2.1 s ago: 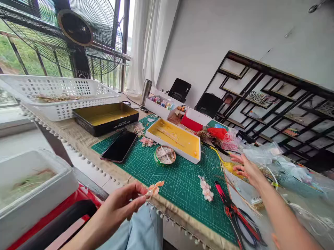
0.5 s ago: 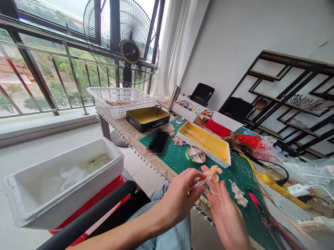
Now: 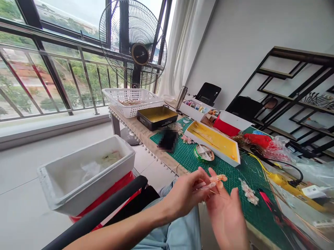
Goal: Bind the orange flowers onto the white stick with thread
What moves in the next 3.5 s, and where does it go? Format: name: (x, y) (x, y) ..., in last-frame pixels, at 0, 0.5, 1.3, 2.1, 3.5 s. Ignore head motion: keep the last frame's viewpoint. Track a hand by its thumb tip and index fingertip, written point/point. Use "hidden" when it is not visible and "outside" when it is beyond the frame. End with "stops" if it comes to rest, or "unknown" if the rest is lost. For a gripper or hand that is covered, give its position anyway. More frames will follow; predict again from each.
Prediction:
orange flower sprig on white stick: (217, 181) (203, 177) (196, 177) (201, 184) (201, 205)
thin pale thread: (212, 191) (197, 195) (201, 185) hidden hidden
left hand: (211, 193)/(209, 189) (205, 189)/(197, 184) (189, 172)/(190, 180) (194, 188)/(193, 188) (194, 209)/(191, 209)
right hand: (234, 183)/(210, 170) (201, 192)/(198, 191) (207, 192)/(205, 186) (210, 193)/(209, 190) (195, 209)/(194, 205)

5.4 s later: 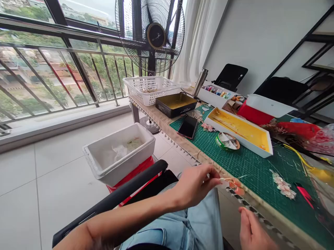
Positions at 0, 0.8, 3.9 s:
orange flower sprig on white stick: (234, 185) (241, 216) (236, 224)
left hand: (220, 181)/(218, 182) (234, 215)/(229, 209) (222, 226)/(218, 225)
right hand: (241, 215)/(236, 210) (234, 211)/(228, 204) unknown

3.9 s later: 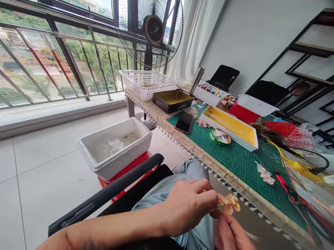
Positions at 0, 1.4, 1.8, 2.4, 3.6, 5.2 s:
orange flower sprig on white stick: (228, 202) (212, 179) (214, 159) (222, 176) (242, 203) (225, 197)
left hand: (217, 205)/(212, 205) (205, 179)/(200, 183) (206, 161)/(206, 167) (214, 173)/(210, 179) (233, 204)/(224, 204) (221, 199)/(215, 199)

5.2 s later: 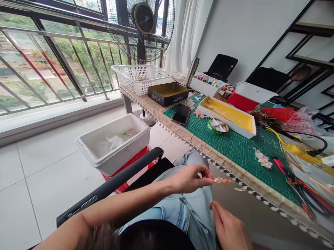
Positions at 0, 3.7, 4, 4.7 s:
orange flower sprig on white stick: (221, 181) (223, 199) (226, 195) (209, 144)
thin pale thread: (212, 193) hidden hidden (191, 182)
left hand: (217, 183)/(212, 183) (212, 203)/(212, 197) (217, 197)/(214, 195) (207, 147)/(204, 152)

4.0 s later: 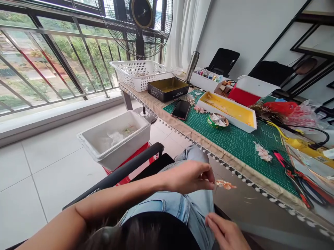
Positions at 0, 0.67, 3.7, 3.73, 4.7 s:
orange flower sprig on white stick: (224, 185) (208, 137) (206, 156) (206, 156) hidden
thin pale thread: hidden (190, 174) (202, 177) (202, 177) (199, 168)
left hand: (215, 187)/(212, 185) (206, 140)/(203, 145) (199, 161)/(195, 160) (200, 160)/(195, 160) unknown

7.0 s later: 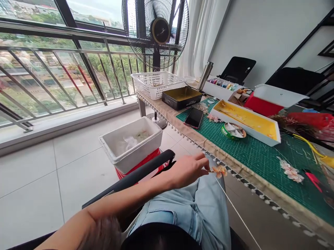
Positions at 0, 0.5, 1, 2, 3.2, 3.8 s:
orange flower sprig on white stick: (219, 171) (228, 170) (236, 178) (229, 176) (232, 179) (233, 180)
left hand: (209, 174)/(207, 170) (217, 174)/(214, 170) (217, 177)/(222, 178) (213, 178)/(211, 178) (212, 181)/(219, 179) (212, 183)/(217, 182)

